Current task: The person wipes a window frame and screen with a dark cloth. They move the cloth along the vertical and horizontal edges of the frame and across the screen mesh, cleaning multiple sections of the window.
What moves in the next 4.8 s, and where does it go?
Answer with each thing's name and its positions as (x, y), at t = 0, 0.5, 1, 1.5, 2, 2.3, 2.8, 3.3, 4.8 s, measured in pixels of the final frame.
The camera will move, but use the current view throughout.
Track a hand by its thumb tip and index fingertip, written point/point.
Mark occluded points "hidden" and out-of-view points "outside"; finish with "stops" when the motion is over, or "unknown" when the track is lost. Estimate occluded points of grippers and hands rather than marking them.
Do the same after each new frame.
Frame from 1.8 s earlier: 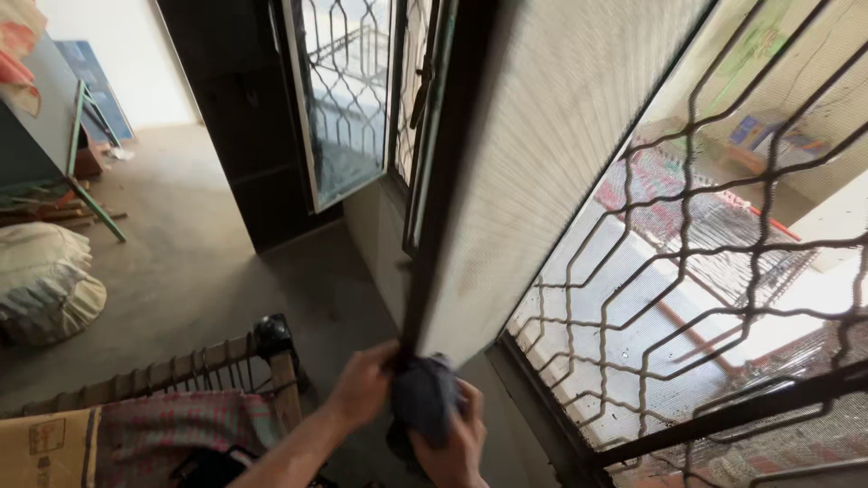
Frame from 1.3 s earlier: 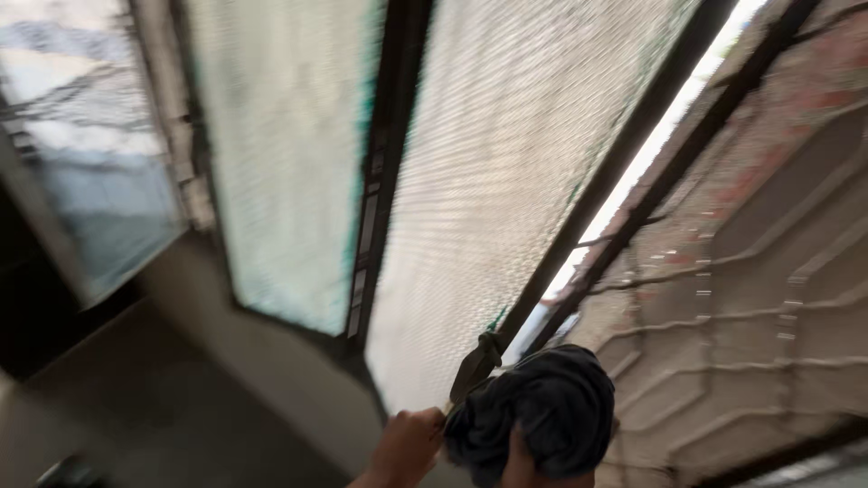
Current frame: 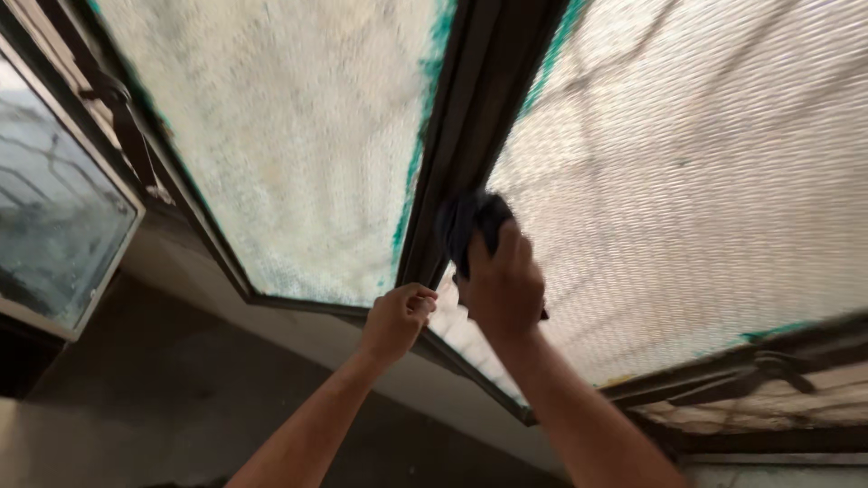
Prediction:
dark cloth: (475, 233) (436, 348) (473, 380) (494, 386) (517, 251) (578, 148) hidden hidden hidden
textured glass window sash: (678, 190) (605, 247) (624, 250) (677, 204) (677, 204) (677, 204) outside outside outside
left hand: (430, 301)/(432, 299) (401, 352)/(403, 352) (428, 371)/(430, 370) (488, 413)/(492, 350) (547, 246)/(477, 207) (632, 150)/(539, 82) unknown
right hand: (466, 261)/(477, 226) (420, 356)/(422, 333) (461, 407)/(468, 379) (487, 390)/(514, 356) (669, 309)/(686, 297) outside outside outside unknown

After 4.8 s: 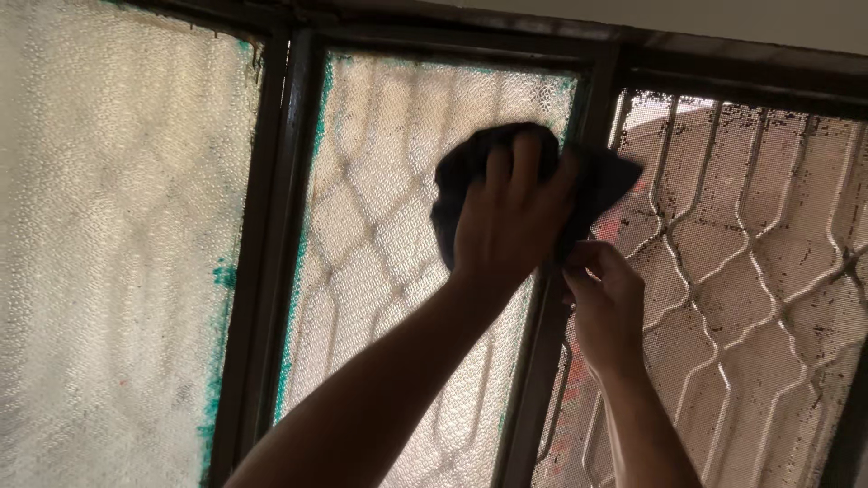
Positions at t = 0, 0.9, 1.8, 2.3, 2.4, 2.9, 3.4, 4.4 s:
dark cloth: (522, 183) outside outside outside outside outside outside outside
textured glass window sash: (414, 285) (420, 344) (385, 430) (390, 407) (392, 405) (387, 396) (377, 437) (377, 437)
left hand: (563, 192)/(564, 148) outside outside outside outside outside outside outside
right hand: (564, 263)/(556, 259) (562, 270)/(575, 269) outside outside outside outside outside outside

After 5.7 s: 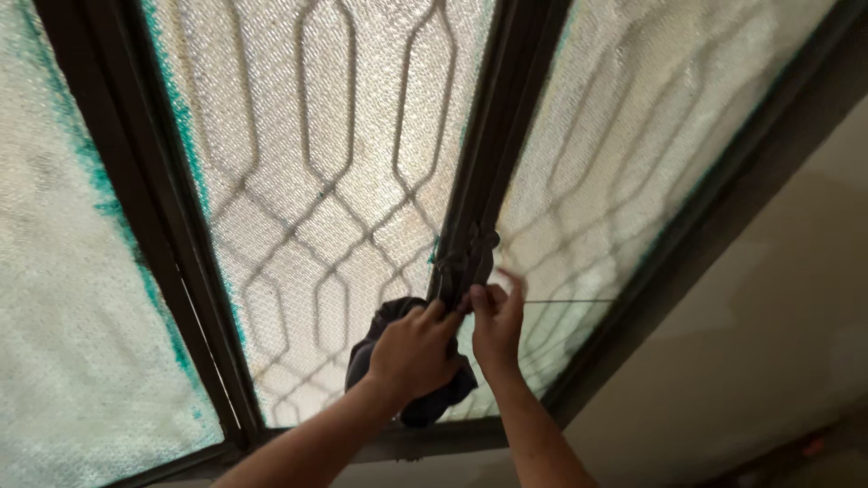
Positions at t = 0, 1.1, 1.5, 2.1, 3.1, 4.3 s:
dark cloth: (407, 363) (402, 369) (406, 384) (531, 211) outside outside
window sash with cracked greenish glass: (631, 183) (613, 151) (632, 160) (643, 166) stops
left hand: (457, 360)/(460, 312) (441, 355)/(450, 303) (445, 366)/(453, 307) (473, 186)/(489, 172) outside outside
right hand: (475, 287)/(491, 265) (491, 273)/(486, 284) (475, 276)/(470, 284) (491, 224)/(571, 188) outside outside

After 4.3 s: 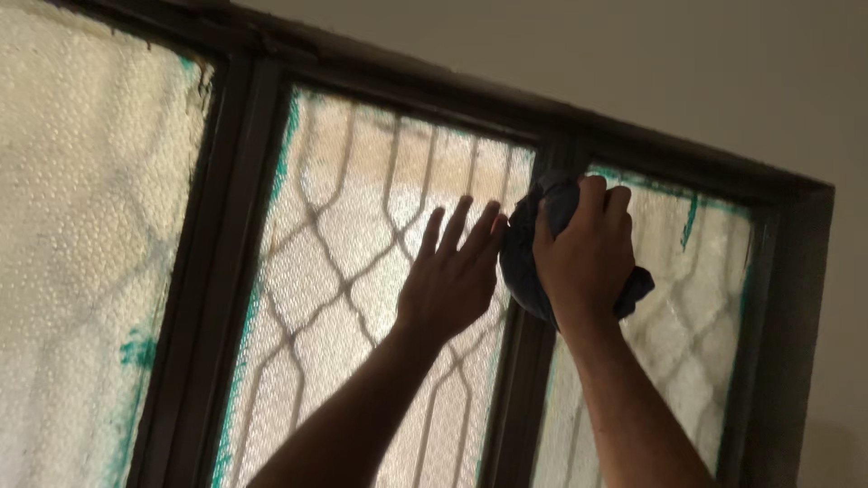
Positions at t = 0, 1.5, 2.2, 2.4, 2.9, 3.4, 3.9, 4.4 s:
dark cloth: (559, 251) (551, 308) outside outside outside outside outside outside
left hand: (485, 259)/(495, 216) (476, 295)/(491, 251) outside outside outside outside outside outside
right hand: (542, 214)/(581, 184) (533, 265)/(575, 251) outside outside outside outside outside outside

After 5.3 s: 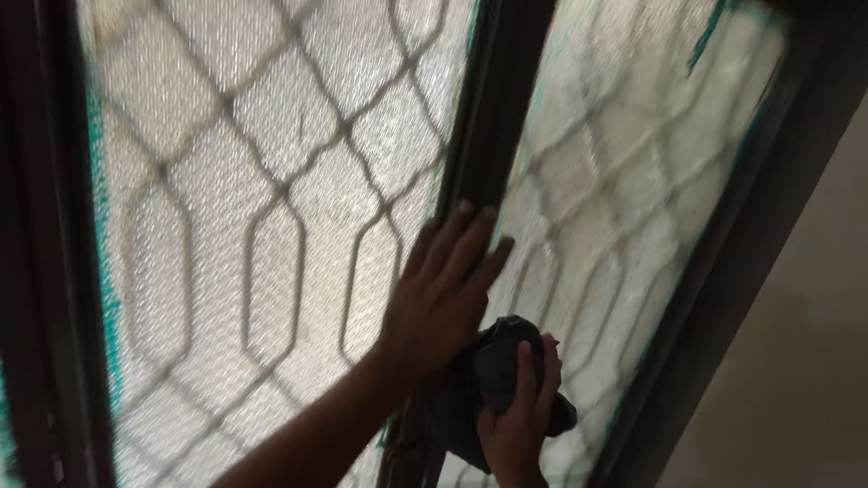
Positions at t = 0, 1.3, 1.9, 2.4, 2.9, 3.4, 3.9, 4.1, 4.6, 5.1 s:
dark cloth: (499, 386) (680, 55) (681, 52) (746, 72) outside (799, 102) (732, 264) (750, 215) (693, 237) (647, 94)
left hand: (478, 285)/(502, 238) (583, 83)/(614, 13) (581, 77)/(607, 19) (582, 83)/(606, 26) (581, 88)/(601, 29) (583, 88)/(602, 31) (572, 114)/(597, 64) (572, 162)/(594, 115) (556, 158)/(563, 128) (557, 154)/(590, 109)
right hand: (490, 393)/(527, 344) (677, 28)/outside outside (751, 37)/outside outside (820, 11)/(865, 3) (734, 191)/(781, 192) (776, 118)/(818, 123) (662, 229)/(764, 198) (612, 104)/(677, 35)

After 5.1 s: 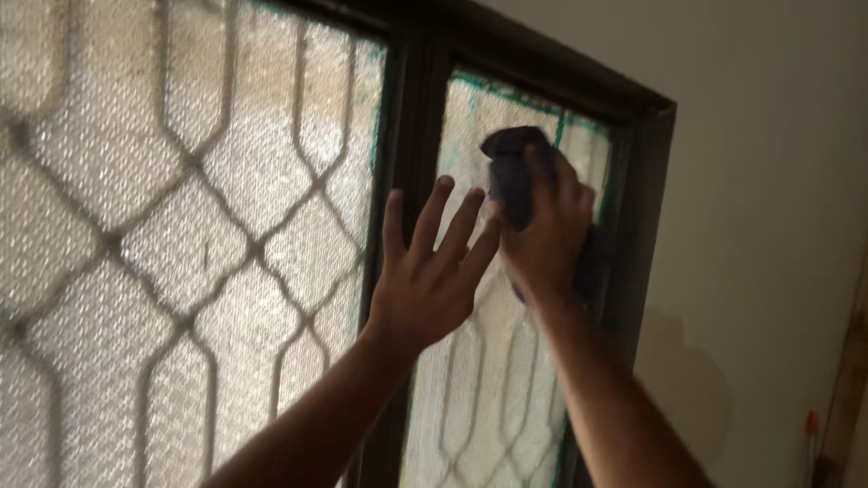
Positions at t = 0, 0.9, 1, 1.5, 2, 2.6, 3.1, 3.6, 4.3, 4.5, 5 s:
dark cloth: (526, 190) (460, 291) (449, 354) (519, 263) (542, 374) (589, 383) (597, 309) (575, 452) (460, 456) outside outside
left hand: (465, 249)/(486, 211) (407, 321)/(409, 274) (414, 322)/(417, 276) (433, 340)/(443, 295) (490, 337)/(503, 290) (530, 352)/(531, 294) (518, 356)/(531, 314) (498, 411)/(516, 370) outside/(409, 450) outside/(407, 487) outside
right hand: (501, 198)/(539, 146) (440, 267)/(461, 234) (439, 342)/(454, 298) (508, 231)/(529, 206) (553, 364)/(564, 323) (599, 345)/(617, 313) (596, 263)/(615, 242) (574, 396)/(588, 377) (440, 425)/(457, 399) (419, 464)/(429, 438) (426, 470)/(437, 446)

